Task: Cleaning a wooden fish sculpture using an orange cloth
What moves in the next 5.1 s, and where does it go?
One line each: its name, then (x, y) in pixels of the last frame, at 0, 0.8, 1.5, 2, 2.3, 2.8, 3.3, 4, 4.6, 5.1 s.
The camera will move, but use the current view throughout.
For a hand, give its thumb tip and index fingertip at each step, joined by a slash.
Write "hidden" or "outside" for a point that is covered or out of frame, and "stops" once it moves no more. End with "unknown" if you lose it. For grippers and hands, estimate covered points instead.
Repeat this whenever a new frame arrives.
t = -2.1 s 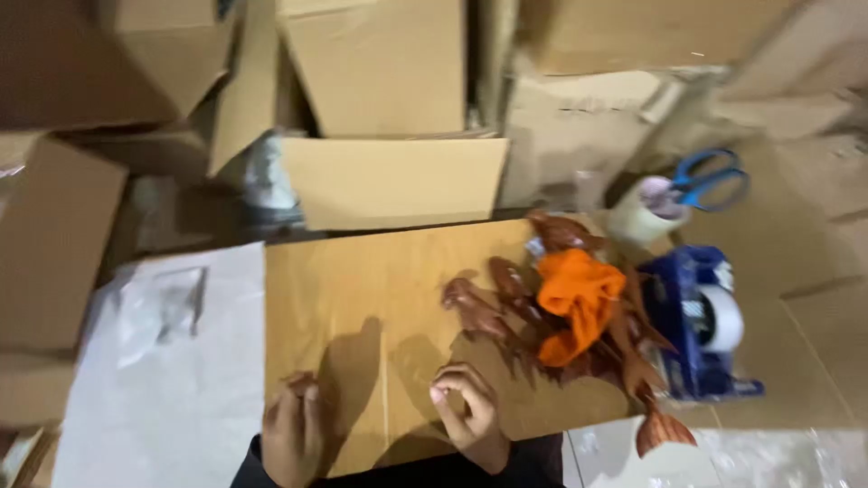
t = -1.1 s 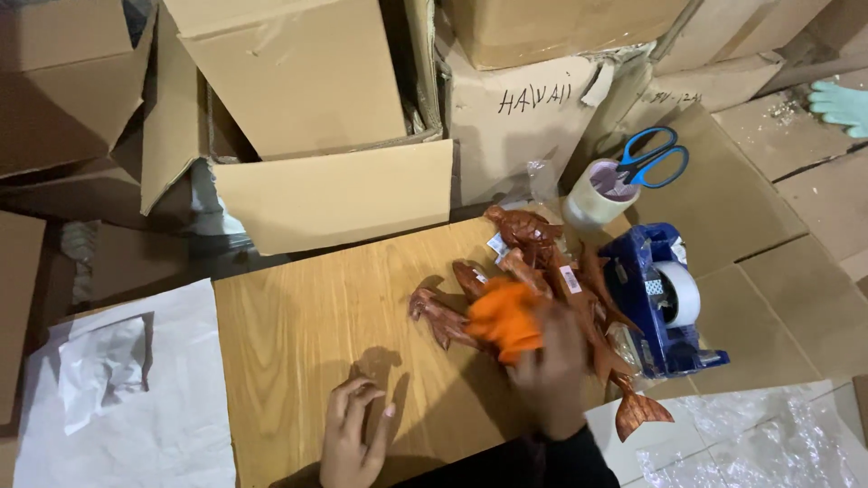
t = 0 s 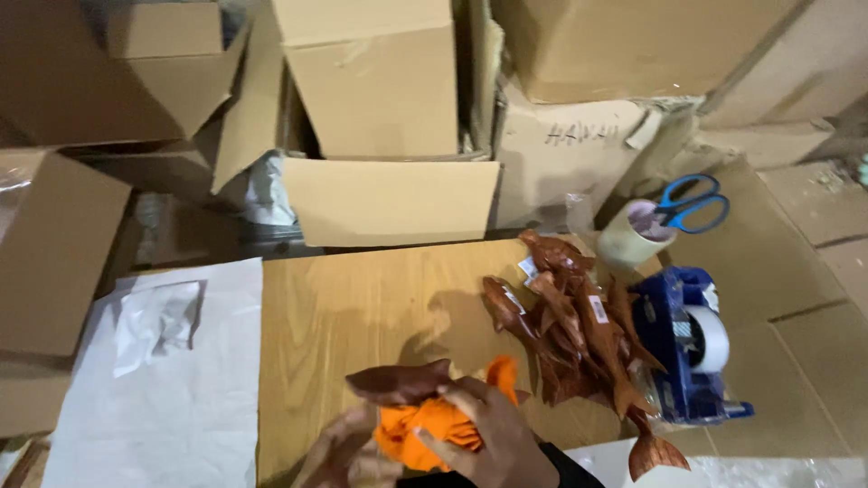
orange cloth: (431, 427) (438, 289) (381, 327) (420, 302) (467, 283) (473, 291) (425, 321) (406, 330) (420, 332) (419, 324)
wooden hammerhead shark sculpture: (407, 382) (387, 322) (387, 383) (407, 362) (402, 354) (344, 326) (361, 321) (345, 322) (354, 323) (359, 320)
left hand: (373, 483)/(359, 410) (371, 302)/(377, 297) (402, 345)/(405, 339) (406, 358)/(414, 327) (397, 344)/(406, 315) (353, 338)/(330, 312) (382, 329)/(365, 298) (375, 323)/(381, 296) (372, 330)/(381, 298) (381, 336)/(399, 327)
right hand: (430, 436)/(442, 388) (449, 300)/(447, 306) (391, 326)/(377, 305) (429, 309)/(423, 305) (477, 283)/(476, 271) (494, 301)/(506, 273) (434, 338)/(439, 294) (403, 332)/(395, 298) (424, 316)/(405, 299) (415, 318)/(408, 298)

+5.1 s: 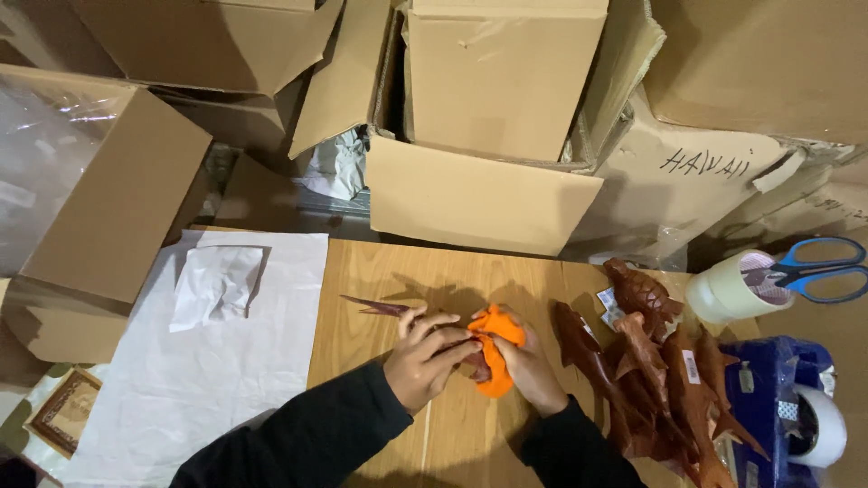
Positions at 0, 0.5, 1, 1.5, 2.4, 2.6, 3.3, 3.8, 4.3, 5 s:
orange cloth: (496, 346) (488, 355) (516, 351) (484, 366) (502, 349) (490, 350) (479, 349) (487, 352) (510, 344) (500, 341)
wooden hammerhead shark sculpture: (437, 329) (435, 319) (469, 307) (452, 317) (468, 326) (462, 318) (459, 315) (465, 323) (471, 331) (477, 334)
left hand: (456, 351)/(478, 346) (440, 342)/(464, 352) (445, 361)/(434, 301) (462, 359)/(460, 311) (486, 381)/(472, 307) (481, 375)/(462, 299) (477, 372)/(461, 306) (476, 377)/(461, 310) (482, 383)/(473, 320) (468, 400)/(475, 308)
right hand: (488, 335)/(483, 312) (478, 345)/(481, 331) (506, 349)/(529, 331) (485, 372)/(492, 337) (492, 335)/(501, 317) (468, 346)/(483, 323) (472, 343)/(468, 338) (485, 336)/(479, 348) (515, 324)/(501, 332) (495, 338)/(491, 327)

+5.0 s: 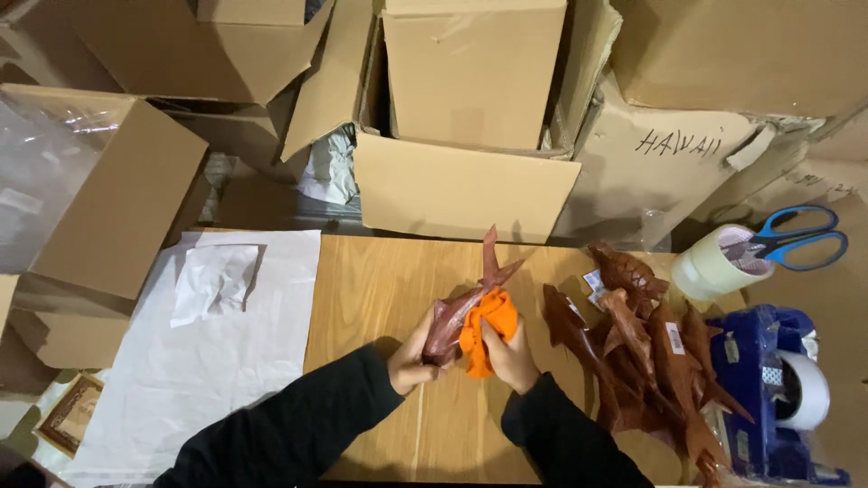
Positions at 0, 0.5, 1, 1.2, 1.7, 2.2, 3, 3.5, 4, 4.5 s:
orange cloth: (488, 327) (483, 330) (477, 339) (475, 337) (464, 320) (460, 319) (469, 324) (479, 320) (475, 309) (474, 309)
wooden hammerhead shark sculpture: (458, 312) (457, 309) (457, 305) (450, 303) (438, 298) (439, 293) (436, 291) (431, 290) (442, 299) (441, 297)
left hand: (452, 375)/(455, 288) (443, 371)/(434, 302) (420, 344)/(443, 294) (410, 332)/(455, 298) (407, 319)/(442, 316) (408, 316)/(444, 310) (407, 312)/(440, 299) (404, 307)/(440, 301) (414, 312)/(446, 307) (418, 309)/(453, 305)
right hand: (483, 324)/(479, 314) (475, 328)/(482, 305) (472, 340)/(494, 316) (475, 329)/(506, 321) (450, 334)/(461, 324) (440, 341)/(458, 326) (480, 311)/(488, 314) (530, 300)/(526, 304) (428, 337)/(416, 326) (419, 338)/(417, 330)

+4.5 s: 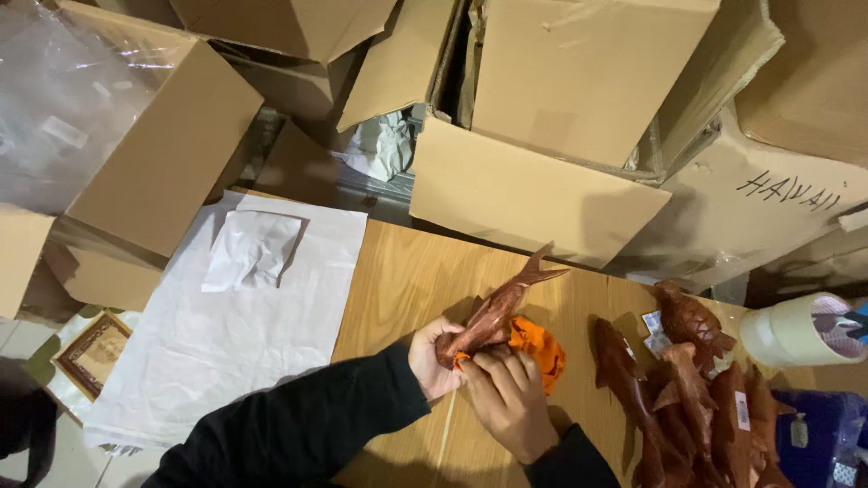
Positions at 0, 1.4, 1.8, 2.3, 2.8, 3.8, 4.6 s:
orange cloth: (534, 351) (538, 354) (539, 357) (538, 358) (532, 358) (539, 360) (513, 378)
wooden hammerhead shark sculpture: (488, 319) (498, 323) (501, 327) (498, 327) (492, 328) (504, 340) (510, 353)
left hand: (461, 328)/(500, 330) (478, 341)/(478, 355) (481, 346)/(474, 359) (480, 343)/(482, 357) (474, 337)/(486, 362) (478, 334)/(489, 363) (480, 350)/(483, 374)
right hand: (466, 371)/(465, 362) (476, 366)/(472, 364) (473, 368)/(466, 359) (473, 367)/(478, 362) (485, 374)/(488, 368) (477, 366)/(475, 360) (504, 357)/(513, 363)

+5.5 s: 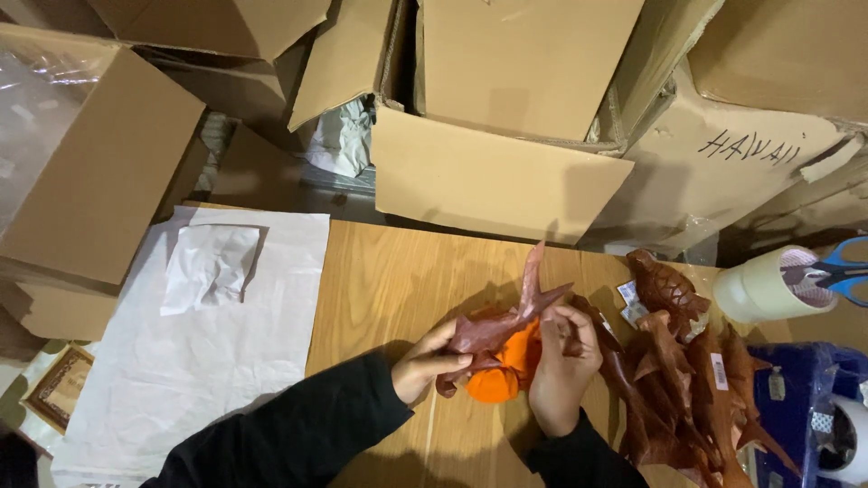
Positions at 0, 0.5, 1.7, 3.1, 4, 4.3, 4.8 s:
orange cloth: (502, 366) (502, 359) (502, 360) (496, 338) (492, 302) (502, 307) (505, 305)
left hand: (469, 363)/(489, 321) (473, 354)/(483, 307) (493, 375)/(498, 325) (481, 353)/(471, 307) (485, 367)/(485, 325) (485, 377)/(487, 336) (489, 380)/(488, 337)
right hand: (548, 319)/(556, 313) (530, 336)/(543, 315) (510, 320)/(512, 310) (515, 328)/(507, 325) (523, 316)/(522, 325) (556, 315)/(556, 322) (553, 318)/(595, 308)

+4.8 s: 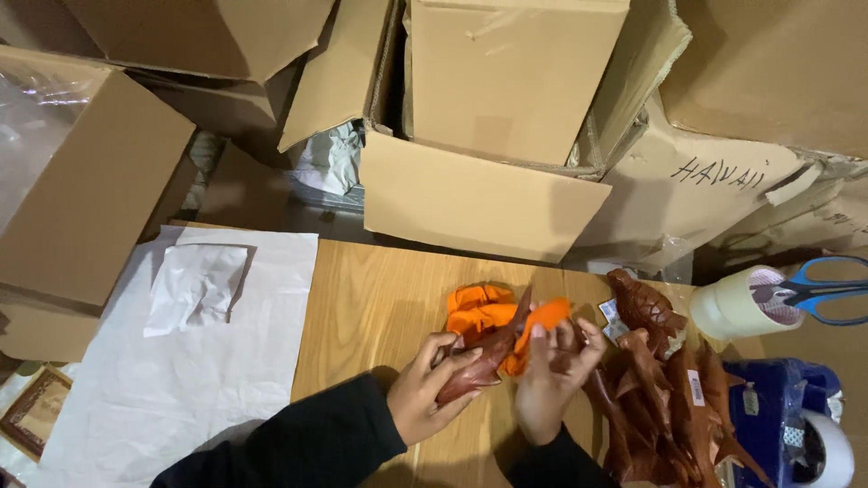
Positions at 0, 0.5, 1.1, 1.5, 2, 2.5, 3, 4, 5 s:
orange cloth: (494, 320) (483, 318) (494, 326) (490, 335) (488, 331) (490, 333) (485, 323) (495, 322) (529, 324)
wooden hammerhead shark sculpture: (486, 357) (477, 365) (478, 336) (471, 327) (472, 329) (479, 341) (491, 357) stops
left hand: (478, 394)/(477, 351) (481, 396)/(477, 350) (462, 362)/(463, 344) (448, 340)/(469, 320) (452, 347)/(479, 343) (470, 369)/(480, 331) (486, 400)/(490, 349) (474, 380)/(483, 354) (480, 387)/(467, 348)
right hand: (540, 332)/(580, 322) (522, 324)/(511, 296) (518, 326)/(504, 300) (496, 331)/(483, 348) (481, 344)/(472, 352) (490, 346)/(484, 318) (519, 328)/(495, 325) (565, 322)/(546, 325) (594, 345)/(549, 317)

